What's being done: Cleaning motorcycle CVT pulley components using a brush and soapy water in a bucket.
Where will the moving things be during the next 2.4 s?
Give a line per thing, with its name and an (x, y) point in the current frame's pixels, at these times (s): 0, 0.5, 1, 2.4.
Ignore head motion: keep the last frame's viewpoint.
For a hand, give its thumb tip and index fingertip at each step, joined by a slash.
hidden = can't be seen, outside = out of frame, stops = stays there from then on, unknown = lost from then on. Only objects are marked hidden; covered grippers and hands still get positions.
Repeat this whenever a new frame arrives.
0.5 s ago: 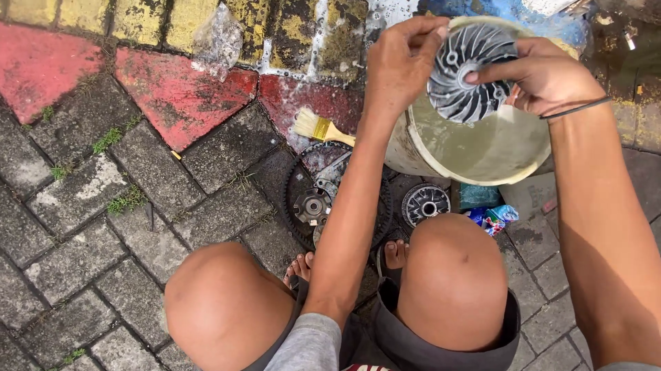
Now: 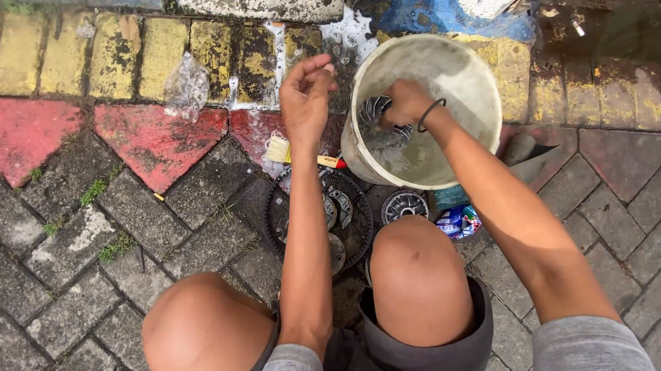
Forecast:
finned metal CVT pulley face: (384, 121) (388, 132) (415, 106) (381, 127)
left hand: (327, 73)/(327, 60) (330, 82)/(330, 69) (369, 80)/(370, 62) (372, 111)/(362, 77)
right hand: (383, 123)/(398, 107) (381, 134)/(385, 116) (410, 113)/(417, 96) (458, 82)/(434, 78)

